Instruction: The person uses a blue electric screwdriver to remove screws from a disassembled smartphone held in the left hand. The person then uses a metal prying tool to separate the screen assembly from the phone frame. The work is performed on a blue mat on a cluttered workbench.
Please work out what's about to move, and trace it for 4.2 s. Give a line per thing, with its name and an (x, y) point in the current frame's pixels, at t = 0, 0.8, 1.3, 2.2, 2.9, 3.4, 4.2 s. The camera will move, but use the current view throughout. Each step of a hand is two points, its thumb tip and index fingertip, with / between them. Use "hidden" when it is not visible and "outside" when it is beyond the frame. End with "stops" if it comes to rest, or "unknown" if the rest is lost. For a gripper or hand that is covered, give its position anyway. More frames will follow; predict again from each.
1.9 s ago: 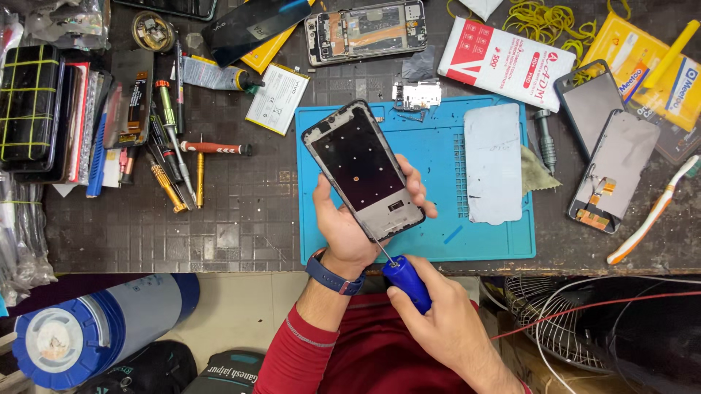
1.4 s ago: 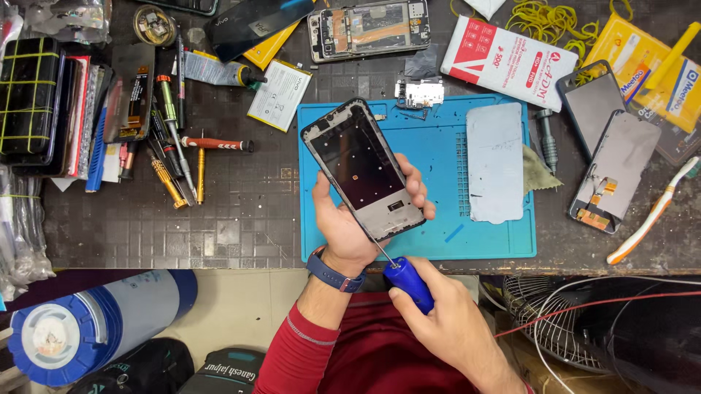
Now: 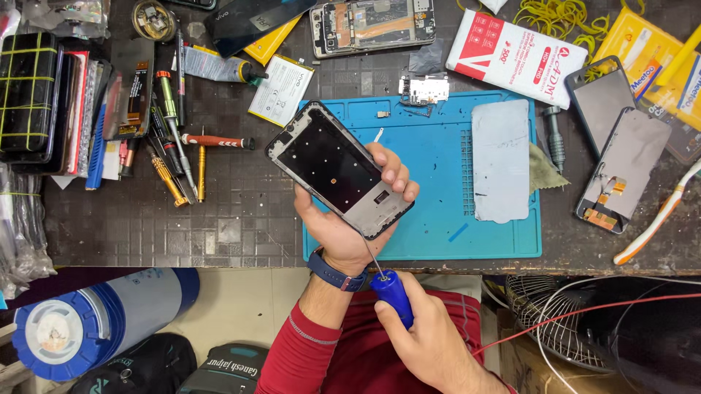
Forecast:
phone frame with black and silver inside: (341, 171) (342, 172) (349, 174) (395, 198) (379, 201) (381, 207) (385, 205)
blue electric screwdriver: (393, 298) (386, 291) (391, 290) (476, 252) (421, 309) (415, 304) (413, 303)
left hand: (290, 174)/(376, 165) (292, 183)/(377, 171) (297, 184)/(386, 168) (314, 186)/(390, 157) (306, 215)/(350, 175) (306, 216)/(357, 188) (311, 217)/(363, 184)
right hand: (380, 305)/(386, 277) (374, 299)/(378, 271) (381, 296)/(388, 269) (442, 242)/(466, 232) (413, 316)/(422, 270) (409, 313)/(417, 267) (409, 314)/(411, 265)

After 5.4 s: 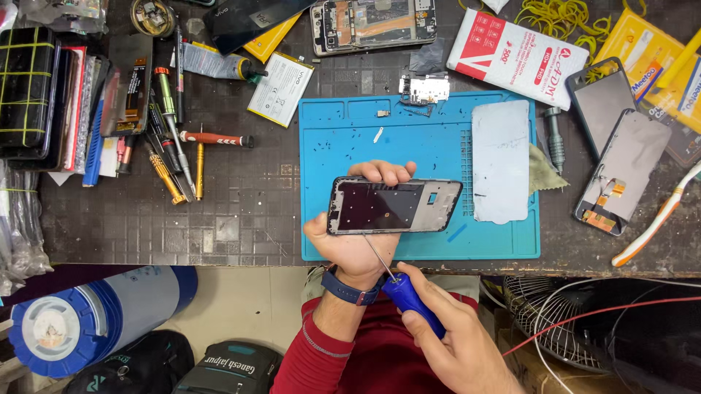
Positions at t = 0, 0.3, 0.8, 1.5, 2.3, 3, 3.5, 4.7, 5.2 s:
phone frame with black and silver inside: (393, 206) (395, 206) (395, 208) (392, 207) (450, 256) (427, 197) (393, 153) (378, 157) (372, 158)
blue electric screwdriver: (412, 302) (410, 303) (409, 300) (426, 289) (569, 257) (554, 258) (440, 283) (422, 294) (414, 296)
left hand: (323, 208)/(371, 181) (325, 206)/(372, 183) (323, 212)/(378, 184) (300, 206)/(366, 183) (359, 191)/(441, 225) (379, 198)/(451, 183) (352, 175)/(416, 138) (341, 179)/(395, 130) (337, 182)/(385, 127)
right hand: (408, 315)/(405, 266) (406, 315)/(403, 265) (405, 312)/(396, 261) (416, 304)/(420, 258) (530, 255)/(560, 232) (532, 250)/(556, 233) (425, 288)/(437, 244) (408, 300)/(419, 263) (402, 301)/(413, 264)

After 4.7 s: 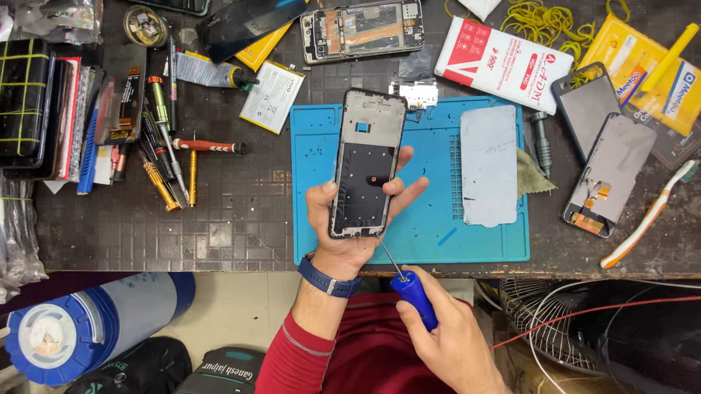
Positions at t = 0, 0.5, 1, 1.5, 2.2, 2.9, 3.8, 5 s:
phone frame with black and silver inside: (367, 163) (361, 165) (358, 164) (380, 176) (358, 175) (356, 177) (372, 174) (369, 174)
blue electric screwdriver: (415, 299) (407, 300) (412, 300) (414, 310) (412, 313) (451, 310) hidden hidden
left hand: (331, 185)/(384, 136) (326, 189)/(374, 134) (323, 189)/(371, 133) (350, 198)/(403, 140) (330, 188)/(377, 147) (328, 186)/(375, 146) (347, 183)/(387, 143) (345, 183)/(391, 145)
right hand: (401, 305)/(412, 267) (395, 306)/(406, 269) (400, 304)/(412, 268) (401, 314)/(414, 276) (401, 314)/(415, 277) (430, 306)/(454, 278) outside outside

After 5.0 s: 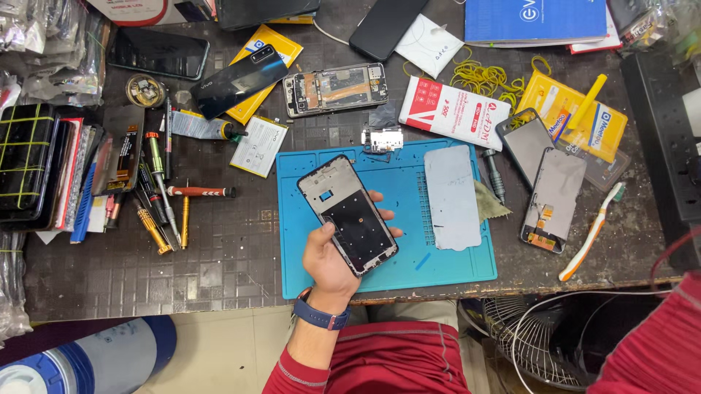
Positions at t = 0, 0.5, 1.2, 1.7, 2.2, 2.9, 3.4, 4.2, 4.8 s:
phone frame with black and silver inside: (347, 214) (373, 223) (375, 221) (364, 220) (356, 219) (354, 220) (356, 220) stops
blue electric screwdriver: hidden (656, 65) (630, 94) (628, 102) stops
card with white back and black printed front: (452, 197) (452, 197) (452, 197) (452, 197) (452, 197) (512, 173) (607, 138) stops
grey display panel with orange flex cable: (553, 200) (553, 200) (553, 200) (553, 200) (553, 200) (553, 200) (591, 185) (581, 191) (573, 195)
black-bordered phone screen glass: (528, 147) (528, 147) (528, 147) (528, 147) (528, 147) (528, 147) (528, 147) (587, 124) (587, 127)
left hand: (327, 224)/(365, 189) (356, 227)/(399, 197) (359, 224)/(400, 197) (349, 227)/(386, 196) (342, 228)/(377, 195) stops
right hand: (629, 91)/(657, 81) (635, 82)/(665, 69) (620, 108)/(643, 96) (489, 232)/(535, 202) (457, 242)/(508, 215) (543, 213)/(542, 219) (555, 207)/(556, 208) (574, 172)/(583, 152) (573, 111)/(577, 106)

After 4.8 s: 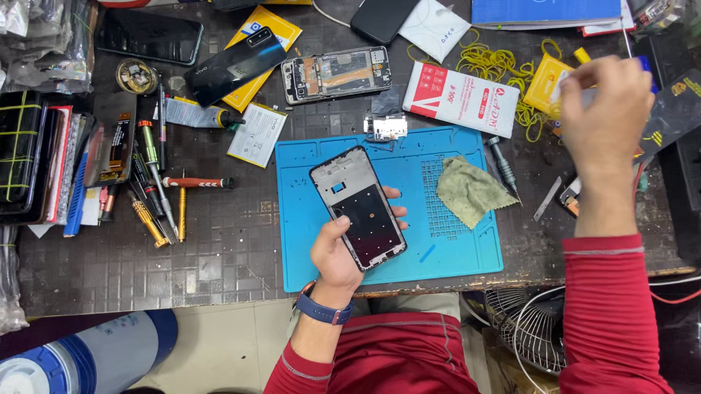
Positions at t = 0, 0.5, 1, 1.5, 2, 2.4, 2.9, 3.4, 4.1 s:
phone frame with black and silver inside: (358, 208) (396, 216) (382, 217) (377, 215) stops
thin metal prying tool: hidden (537, 192) (504, 217) (448, 296) (449, 300) (451, 301) (453, 300) (441, 301) (442, 286)
left hand: (342, 220)/(379, 182) (390, 209)/(409, 184) (382, 206)/(374, 207) (376, 203)/(370, 204) stops
right hand: (576, 95)/(580, 90) (582, 174)/(591, 178) (476, 225)/(482, 213) (420, 271)/(430, 267) (422, 273)/(431, 270) (422, 274)/(432, 270) (424, 275)/(434, 271) (418, 273)/(427, 270) (418, 261)/(425, 257)

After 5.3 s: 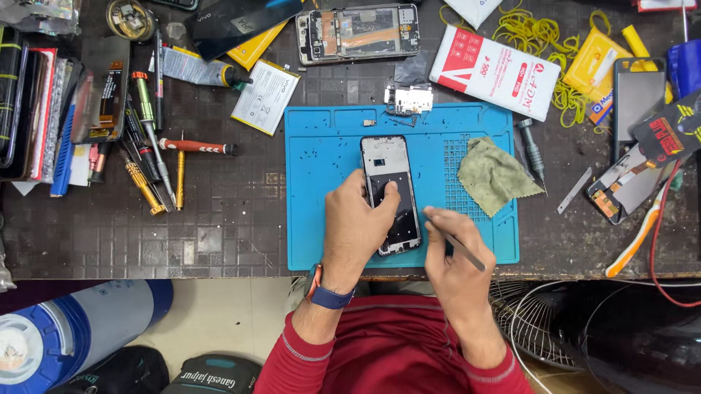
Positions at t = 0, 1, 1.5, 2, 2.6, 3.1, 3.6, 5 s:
phone frame with black and silver inside: (390, 195) (394, 204) (393, 209) (393, 208) (393, 209) (392, 207) (395, 208) (381, 223)
thin metal prying tool: (457, 244) (459, 224) (457, 210) (454, 182) (456, 165) (457, 162) (468, 200) (484, 220)
left hand: (391, 184)/(380, 187) (396, 192)/(386, 197) (396, 196)/(387, 192) (397, 196)/(390, 192) (397, 197)/(386, 195) (397, 195)/(388, 190) (400, 197)/(392, 189) (421, 253)/(402, 189)
right hand: (430, 224)/(439, 220) (431, 215)/(437, 210) (431, 200)/(438, 194) (430, 176)/(434, 171) (429, 163)/(435, 159) (431, 160)/(435, 156) (444, 211)/(444, 204) (472, 226)/(478, 213)

